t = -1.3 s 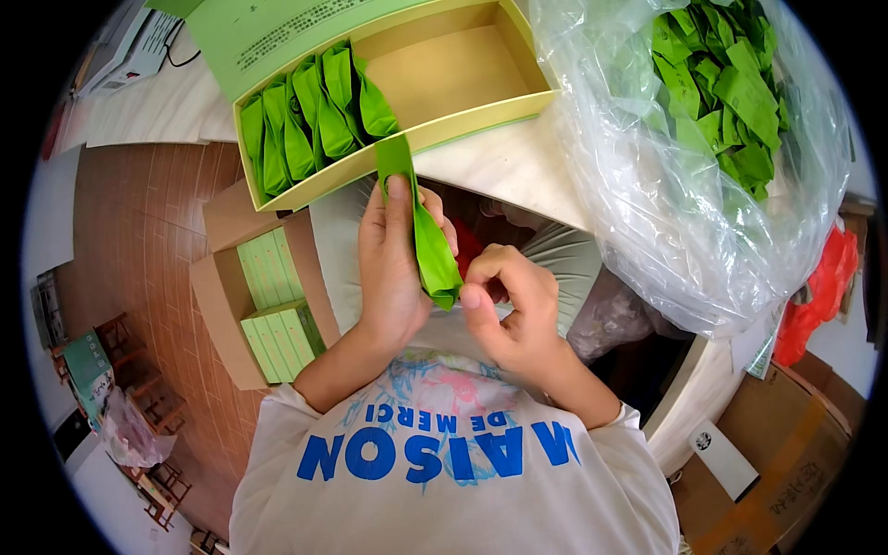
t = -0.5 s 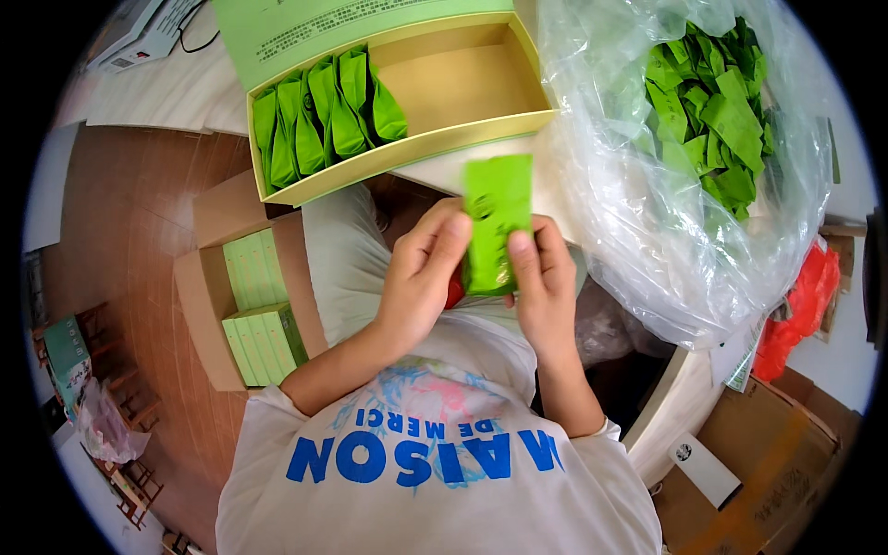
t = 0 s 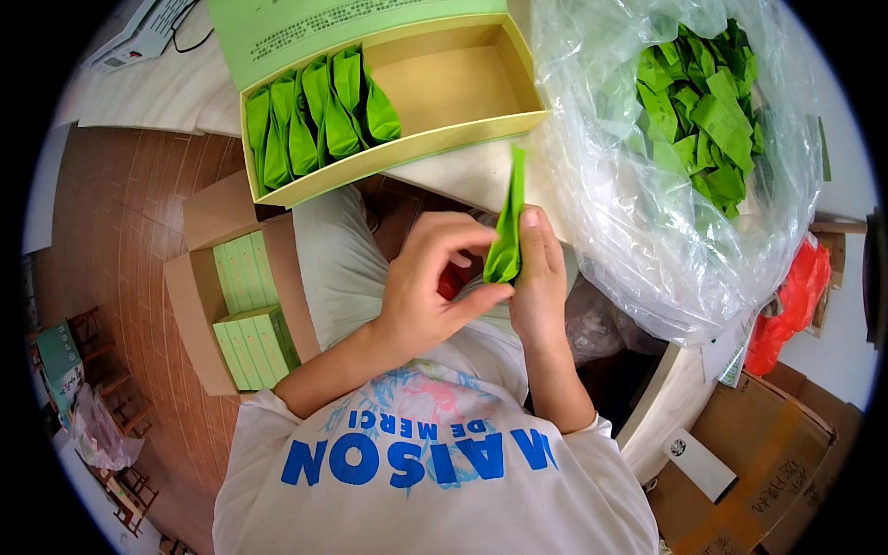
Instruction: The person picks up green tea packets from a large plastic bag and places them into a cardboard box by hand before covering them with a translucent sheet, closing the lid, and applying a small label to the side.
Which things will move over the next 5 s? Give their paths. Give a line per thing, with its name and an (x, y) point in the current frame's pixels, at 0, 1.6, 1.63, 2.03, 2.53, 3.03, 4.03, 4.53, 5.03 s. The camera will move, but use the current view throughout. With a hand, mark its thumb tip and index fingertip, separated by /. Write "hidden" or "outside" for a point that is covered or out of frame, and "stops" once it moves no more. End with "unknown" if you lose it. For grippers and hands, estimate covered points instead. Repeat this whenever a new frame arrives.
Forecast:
green tea packet: (508, 233) (357, 269) (357, 269) (368, 287) (475, 250) (473, 252) (445, 238) (450, 237) (442, 242)
green tea packet: (723, 122) (723, 122) (723, 122) (723, 122) (723, 122) (723, 122) (635, 224) (482, 225) (468, 241)
left hand: (504, 290)/(488, 232) (241, 280)/(303, 252) (241, 282)/(303, 254) (258, 314)/(352, 295) (475, 273)/(485, 223) (487, 278)/(495, 194) (454, 218)/(473, 193) (496, 268)/(468, 184) (481, 268)/(461, 196)
right hand: (539, 209)/(501, 222) (412, 272)/(422, 286) (411, 270)/(421, 284) (418, 253)/(409, 252) (513, 230)/(506, 206) (525, 234)/(541, 205) (668, 221)/(630, 140) (506, 225)/(523, 168) (494, 229)/(494, 208)

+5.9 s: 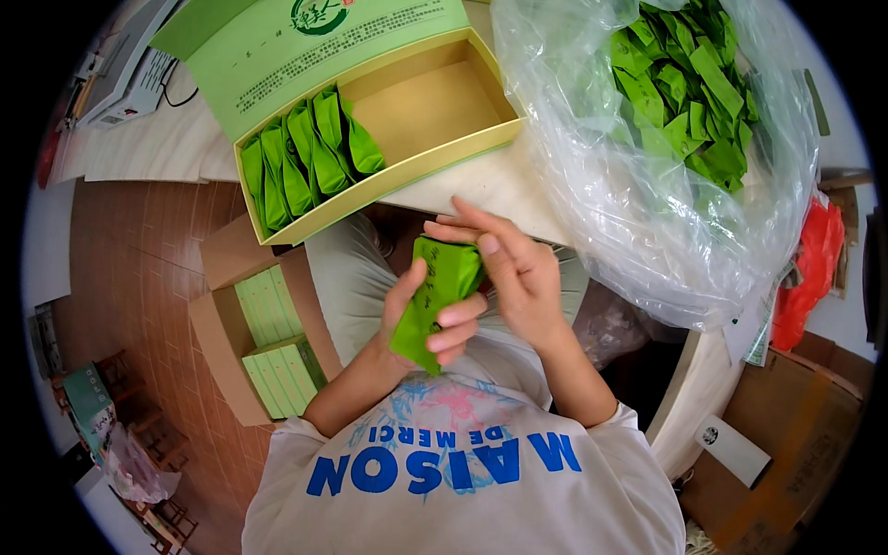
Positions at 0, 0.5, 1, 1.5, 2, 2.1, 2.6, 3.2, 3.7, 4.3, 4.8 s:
green tea packet: (425, 298) (438, 325) (461, 293) (440, 271) (423, 261) (422, 261) (444, 251) (467, 227) (475, 249) (432, 214) (434, 215)
green tea packet: (441, 294) (469, 329) (474, 223) (471, 285) (451, 277) (451, 279) (481, 274) (490, 245) (493, 269) (456, 231) (458, 236)
green tea packet: hidden (729, 85) (729, 85) (710, 81) (707, 96) (706, 113) (736, 132) (513, 220) (522, 249) (476, 229) (467, 198)
green tea packet: hidden hidden hidden hidden hidden hidden (644, 108) (644, 108) (644, 108) (568, 195) (494, 233)
left hand: (407, 246)/(470, 271) (453, 367)/(480, 303) (479, 255)/(484, 177) (464, 267)/(474, 217) (457, 267)/(464, 221) (458, 266)/(465, 222) (479, 256)/(494, 208) (534, 255)/(482, 163) (521, 270)/(496, 194) (464, 208)/(478, 179) (491, 214)/(460, 155)
right hand: (478, 243)/(459, 204) (486, 331)/(449, 296) (532, 246)/(542, 231) (711, 104)/(744, 92) (712, 134)/(736, 120) (712, 157)/(732, 143) (757, 135)/(770, 130) (562, 270)/(554, 228) (586, 199)/(587, 171) (570, 247)/(598, 190) (505, 303)/(503, 271)

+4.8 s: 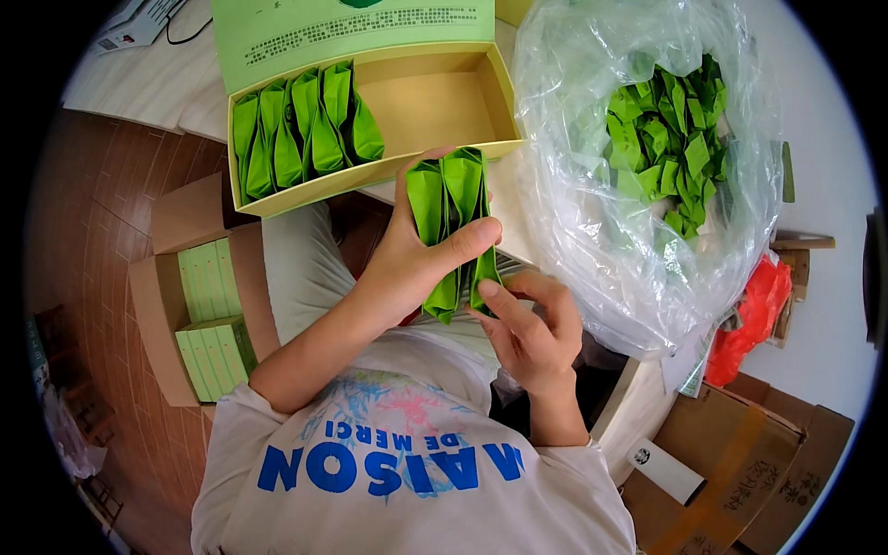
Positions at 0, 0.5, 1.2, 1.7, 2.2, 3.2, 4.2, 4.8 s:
green tea packet: (423, 211) (400, 209) (390, 37) (369, 125) (358, 120) (332, 109) stops
green tea packet: (443, 236) (421, 236) (406, 80) (400, 126) (386, 125) (355, 124) stops
green tea packet: (462, 201) (439, 194) (437, 20) (420, 99) (405, 97) (370, 94) stops
green tea packet: (480, 239) (470, 240) (452, 94) (437, 120) (382, 130) (400, 109) stops
green tea packet: hidden hidden hidden hidden hidden (685, 113) (503, 187) (498, 185)
left hand: (486, 220)/(457, 159) (459, 216)/(451, 154) (462, 44)/outside (411, 61)/(381, 44) (384, 68)/(378, 32) (453, 209)/(460, 181) (523, 236)/(503, 127) (514, 237)/(454, 108)
right hand: (476, 307)/(486, 276) (490, 303)/(504, 294) (469, 13)/(454, 4) (432, 48)/(430, 42) (406, 91)/(433, 50) (694, 151)/(679, 138) (506, 212)/(528, 155) (497, 203)/(530, 136)

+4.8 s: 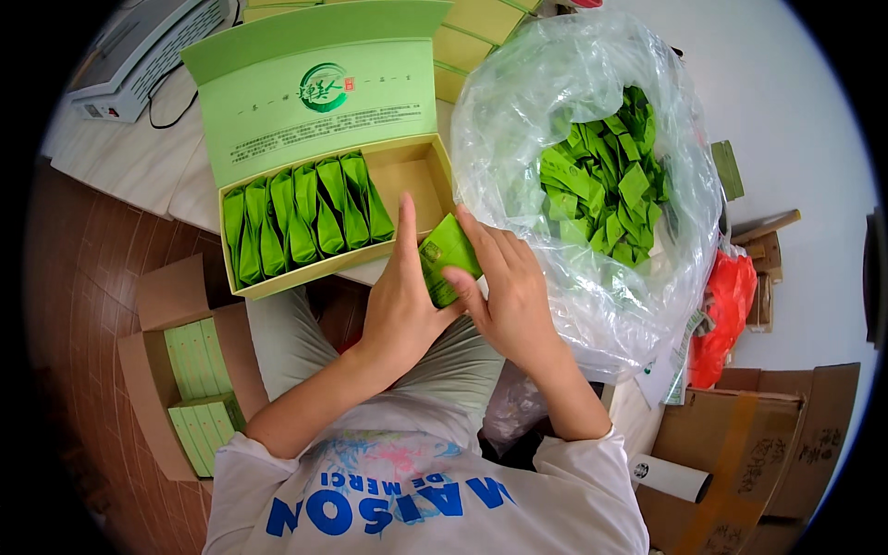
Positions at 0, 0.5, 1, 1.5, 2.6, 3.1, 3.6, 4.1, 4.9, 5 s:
green tea packet: (448, 258) (461, 277) (461, 276) (434, 274) (414, 294) (430, 311) (401, 310) (400, 307) (391, 289) (386, 284)
green tea packet: (568, 172) (568, 172) (568, 172) (558, 158) (447, 292) (477, 320) (441, 327) (433, 327) (427, 307) (422, 302)
green tea packet: hidden hidden hidden hidden hidden hidden hidden hidden (589, 255) (568, 253)
left hand: (470, 298)/(405, 198) (462, 298)/(440, 210) (457, 283)/(446, 228) (460, 309)/(445, 230) (415, 244)/(466, 251) (467, 334)/(490, 296) (437, 333)/(447, 261) (437, 335)/(451, 275) (428, 301)/(444, 267) (427, 295)/(436, 258)
right hand: (449, 274)/(468, 214) (457, 277)/(477, 227) (497, 245)/(483, 229) (550, 179)/(556, 152) (470, 327)/(452, 305) (556, 235)/(553, 209) (579, 187)/(610, 174) (636, 202)/(640, 199) (590, 254)/(589, 244) (609, 265)/(605, 251)

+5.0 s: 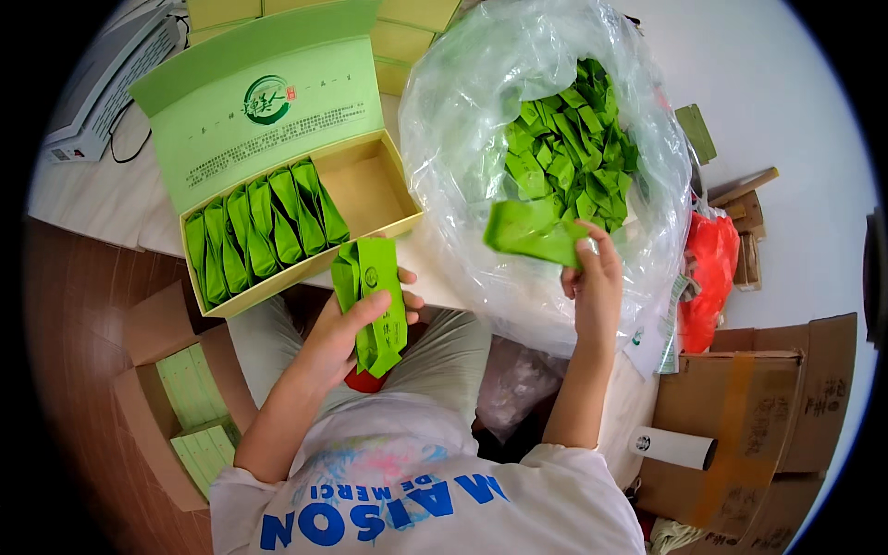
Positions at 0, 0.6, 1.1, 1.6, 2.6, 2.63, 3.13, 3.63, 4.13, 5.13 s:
green tea packet: (347, 289) (388, 266) (421, 309) (405, 308) (330, 253) (327, 253) (303, 137) (342, 120) (348, 119) hidden
green tea packet: (379, 302) (415, 298) (437, 339) (419, 343) (367, 298) (365, 298) (341, 188) (369, 167) (374, 165) hidden
green tea packet: (534, 233) (433, 264) (453, 308) (438, 304) (371, 231) (369, 230) (353, 104) (369, 103) (377, 101) hidden
green tea packet: hidden hidden hidden (616, 165) (402, 283) (400, 282) (377, 167) (391, 151) (399, 149) hidden
left hand: (387, 295)/(396, 255) (440, 276)/(401, 218) (460, 331)/(429, 256) (442, 327)/(415, 263) (391, 251)/(339, 191) (387, 249)/(335, 188) (371, 127)/(332, 80) (372, 110)/(342, 91) (380, 109)/(347, 91) (337, 153)/(334, 137)
right hand: (579, 240)/(573, 227) (468, 306)/(457, 291) (469, 296)/(472, 278) (614, 182)/(623, 171) (390, 192)/(383, 185) (387, 188)/(382, 179) (380, 76)/(357, 71) (390, 87)/(376, 95) (396, 86)/(383, 88) (349, 167)/(356, 152)

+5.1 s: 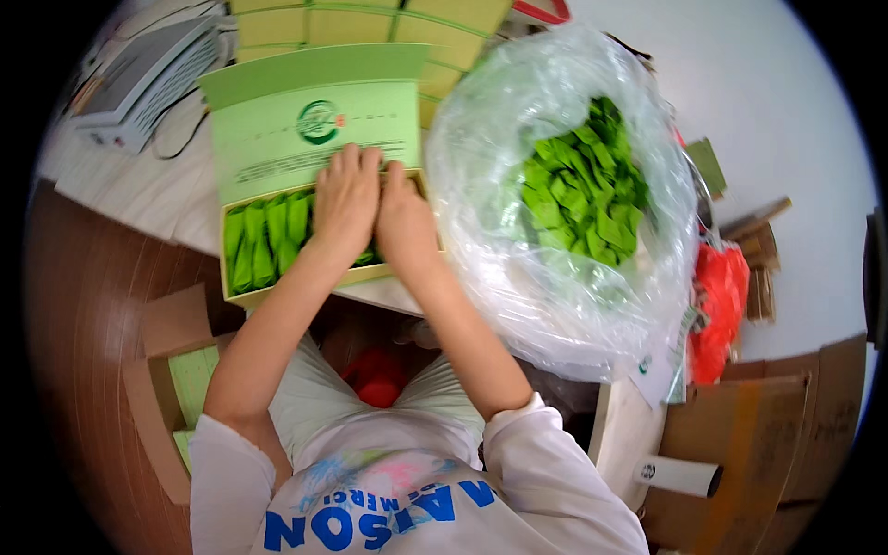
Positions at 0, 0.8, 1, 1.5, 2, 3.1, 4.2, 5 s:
green tea packet: hidden hidden hidden (612, 256) (633, 212) (394, 305) (412, 341) (405, 292)
left hand: (373, 177)/(372, 162) (377, 186)/(376, 170) (375, 189)/(373, 169) (375, 189)/(374, 171) (394, 184)/(395, 171) (363, 272)/(400, 272) (400, 311)/(427, 339) (381, 290)/(410, 278)
right hand: (383, 190)/(390, 177) (614, 296)/(625, 292) (598, 310)/(622, 297) (584, 263)/(624, 240) (652, 231)/(653, 216) (421, 397)/(412, 358) (432, 344)/(421, 296) (449, 311)/(446, 285)

